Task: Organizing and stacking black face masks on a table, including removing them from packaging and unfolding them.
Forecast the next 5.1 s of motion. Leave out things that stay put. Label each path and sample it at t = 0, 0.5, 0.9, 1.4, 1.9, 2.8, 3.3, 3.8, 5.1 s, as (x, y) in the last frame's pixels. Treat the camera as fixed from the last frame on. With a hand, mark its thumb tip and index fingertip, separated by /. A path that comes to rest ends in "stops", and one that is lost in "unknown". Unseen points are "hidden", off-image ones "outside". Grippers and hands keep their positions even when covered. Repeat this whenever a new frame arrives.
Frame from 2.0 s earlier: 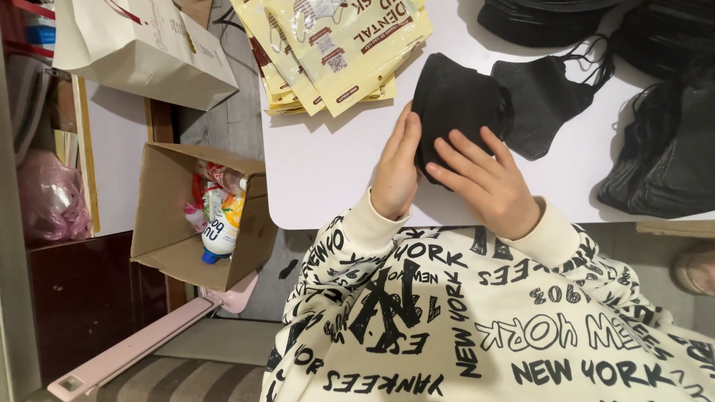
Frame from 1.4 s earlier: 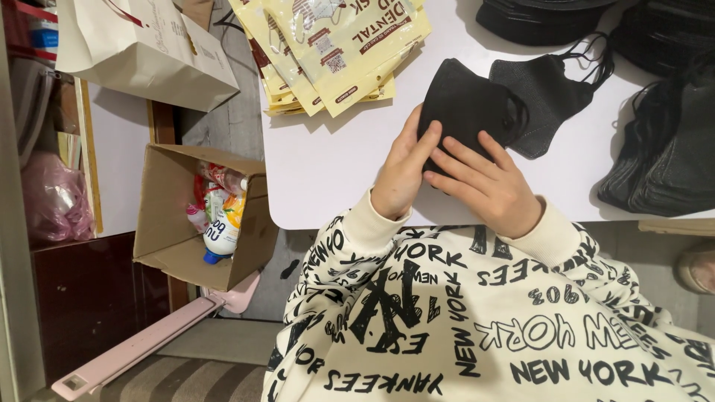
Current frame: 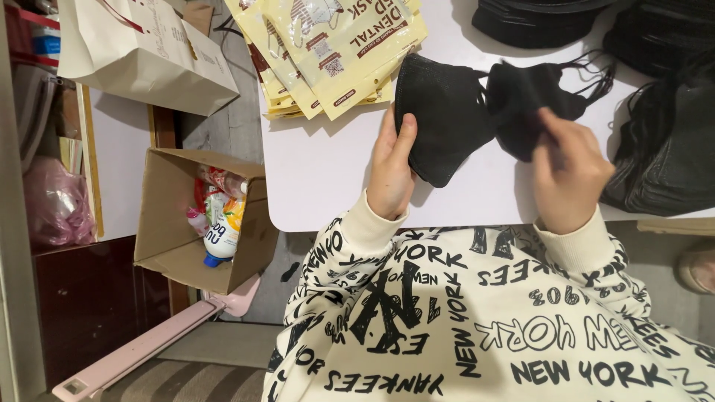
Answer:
small stack of black face masks: (444, 115) (451, 117) (453, 114) (455, 114) (439, 115) (440, 115) (440, 114) (444, 116) (465, 129)
black face mask: hidden hidden (532, 106) (532, 106) (532, 106) (535, 101) (560, 94) (470, 124) hidden
left hand: (408, 116)/(413, 89) (415, 115)/(416, 88) (416, 119)/(422, 88) (406, 120)/(418, 95) (410, 118)/(410, 91) (409, 117)/(411, 89) (408, 116)/(409, 87) (425, 118)/(423, 87) (430, 127)/(439, 98)
right hand: (553, 141)/(546, 111) (522, 158)/(514, 140) (446, 177)/(422, 170) (433, 187)/(420, 168) (507, 148)/(557, 100) (540, 144)/(522, 116) (570, 134)/(596, 93) (462, 174)/(448, 169) (467, 185)/(447, 183)

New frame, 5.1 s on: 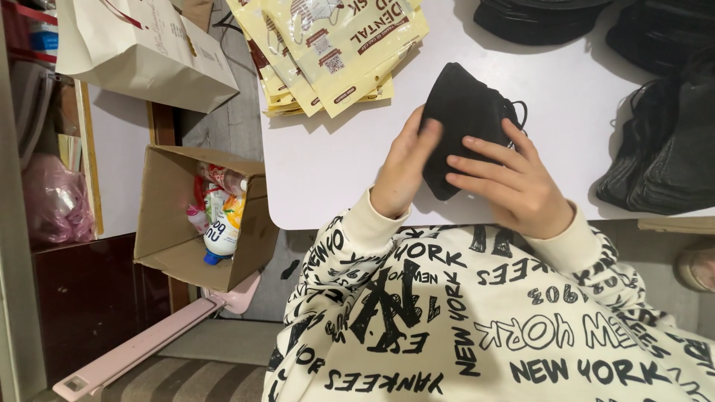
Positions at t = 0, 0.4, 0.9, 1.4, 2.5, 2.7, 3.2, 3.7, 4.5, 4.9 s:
small stack of black face masks: (467, 126) (475, 151) (473, 137) (466, 130) (461, 129) stops
thick pile of black face masks: (666, 148) (666, 148) (666, 148) (671, 149) (616, 138) (620, 141) (616, 97) stops
black face mask: hidden hidden hidden hidden hidden hidden hidden (651, 84) (639, 85) (634, 118)
left hand: (431, 124)/(440, 95) (467, 150)/(472, 116) (455, 138)/(455, 107) (447, 129)/(448, 101) (443, 129)/(444, 101) (444, 129)/(444, 100) (443, 130)/(443, 102) (442, 131)/(442, 102) (441, 128)/(442, 102) (431, 120)/(442, 97)
right hand: (468, 183)/(448, 181) (455, 199)/(517, 95) (583, 217)/(621, 119) (702, 157)/(714, 136) (557, 197)/(603, 147) (527, 177)/(605, 128) (523, 112)/(611, 70) (618, 136)/(649, 109) (643, 131)/(664, 97) (666, 148)/(640, 156)

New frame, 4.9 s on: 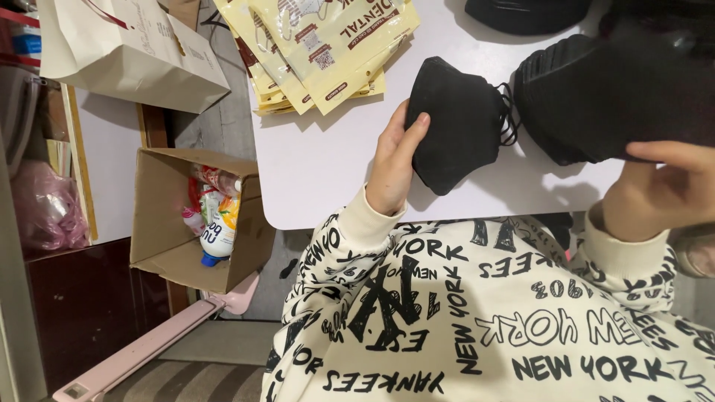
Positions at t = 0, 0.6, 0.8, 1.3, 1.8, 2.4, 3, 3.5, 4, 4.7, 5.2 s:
small stack of black face masks: (455, 123) (459, 128) (464, 133) (466, 131) (457, 119) (458, 121) (457, 121) (458, 130) (464, 135) (460, 138) (460, 125)
black face mask: (631, 106) (490, 140) hidden hidden hidden hidden hidden hidden hidden hidden hidden
black face mask: hidden hidden hidden hidden hidden (622, 88) (642, 87) (489, 131) hidden hidden hidden
left hand: (426, 115)/(436, 91) (430, 118)/(443, 95) (424, 118)/(444, 95) (417, 119)/(444, 92) (425, 120)/(426, 88) (426, 118)/(427, 86) (427, 116)/(431, 87) (429, 125)/(436, 94) (428, 122)/(441, 93) (446, 134)/(443, 98) (435, 125)/(429, 93)
right hand: (664, 136)/(638, 144) (476, 122)/(548, 22) (463, 101)/(518, 28) (468, 89)/(494, 53) (582, 120)/(622, 83) (603, 144)/(621, 122) (656, 125)/(686, 92) (486, 105)/(534, 44) (473, 95)/(497, 50) (466, 184)/(470, 79) (557, 150)/(621, 67)

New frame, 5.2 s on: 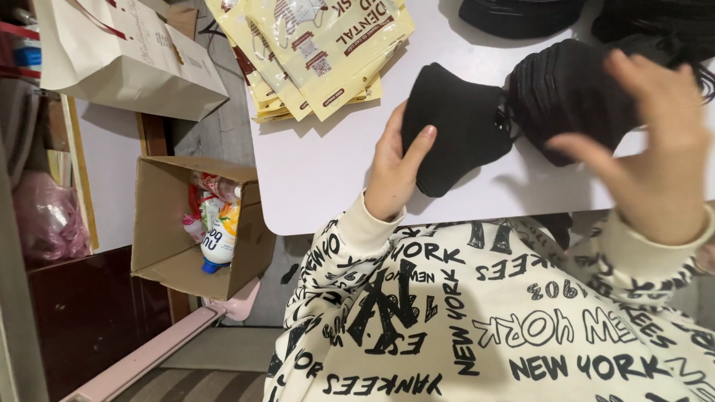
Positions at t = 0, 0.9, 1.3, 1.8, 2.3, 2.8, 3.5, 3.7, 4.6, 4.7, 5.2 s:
small stack of black face masks: (454, 126) (456, 126) (455, 126) (455, 125) (459, 125) (464, 139) (455, 143) (450, 139) (444, 121) stops
black face mask: hidden (616, 84) (621, 83) (627, 86) (558, 108) (475, 135) hidden hidden hidden hidden hidden
left hand: (430, 127)/(423, 95) (430, 126)/(425, 93) (431, 126)/(426, 93) (431, 126)/(426, 93) (418, 120)/(421, 91) (425, 123)/(443, 102) (435, 128)/(439, 99) (437, 129)/(440, 99) (416, 119)/(417, 92) stops
right hand: (550, 149)/(611, 66) (618, 131)/(616, 130) (615, 134)/(619, 136) (631, 130)/(637, 135) unknown

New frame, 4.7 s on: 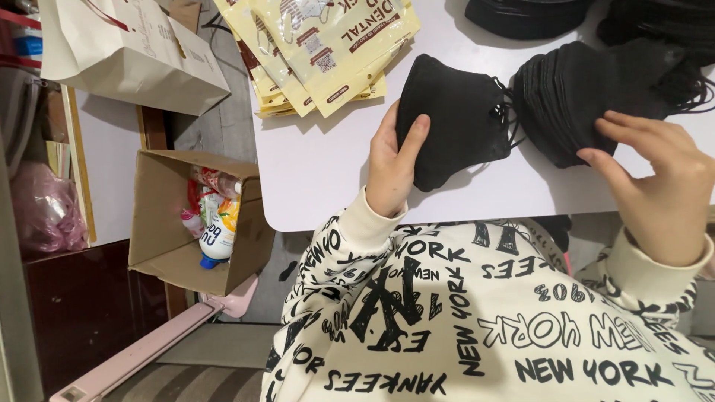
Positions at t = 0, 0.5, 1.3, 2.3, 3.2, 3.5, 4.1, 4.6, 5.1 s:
small stack of black face masks: (451, 118) (453, 120) (457, 128) (457, 134) (459, 128) (456, 122) (456, 124) (458, 127) (464, 135)
black face mask: hidden (624, 89) (485, 124) hidden hidden hidden hidden hidden hidden
black face mask: hidden hidden hidden hidden hidden (609, 88) (626, 88) (530, 150) (477, 132)
left hand: (423, 116)/(424, 89) (425, 117)/(426, 90) (414, 114)/(433, 93) (439, 128)/(437, 96) (440, 127)/(432, 94) (434, 121)/(427, 89) (436, 122)/(430, 90) (443, 125)/(439, 92) (423, 116)/(443, 94)
right hand: (583, 148)/(603, 125) (612, 140)/(617, 115) (484, 100)/(560, 10) (449, 215)/(471, 71) (490, 198)/(550, 69) (585, 148)/(608, 122) (641, 136)/(652, 113) (573, 124)/(611, 58) (467, 106)/(518, 32)

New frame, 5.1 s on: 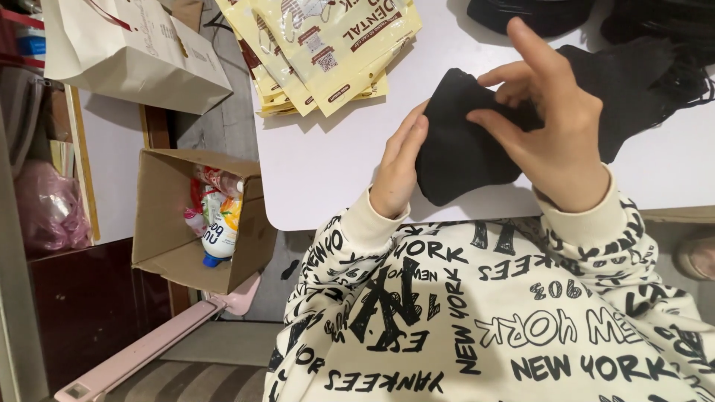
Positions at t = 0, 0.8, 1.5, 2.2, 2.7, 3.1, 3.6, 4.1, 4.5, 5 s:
small stack of black face masks: (464, 136) (465, 139) (461, 130) (463, 129) (466, 136) (469, 142) (484, 177) (472, 154) (474, 143) (471, 140)
black face mask: hidden hidden (615, 88) (618, 92) (487, 142) hidden hidden hidden hidden hidden
left hand: (423, 117)/(443, 95) (446, 132)/(445, 98) (435, 125)/(437, 95) (436, 125)/(438, 95) (432, 123)/(440, 94) (455, 138)/(449, 98) (457, 194)/(483, 162) (446, 176)/(463, 134) (433, 171)/(456, 131) (458, 170)/(450, 134)
right hand: (466, 107)/(516, 33) (459, 131)/(501, 51) (585, 144)/(614, 113) (624, 145)/(624, 98) (492, 121)/(516, 62) (471, 114)/(527, 38) (469, 182)/(509, 123) (486, 158)/(493, 109) (483, 155)/(500, 98) (530, 132)/(532, 79)

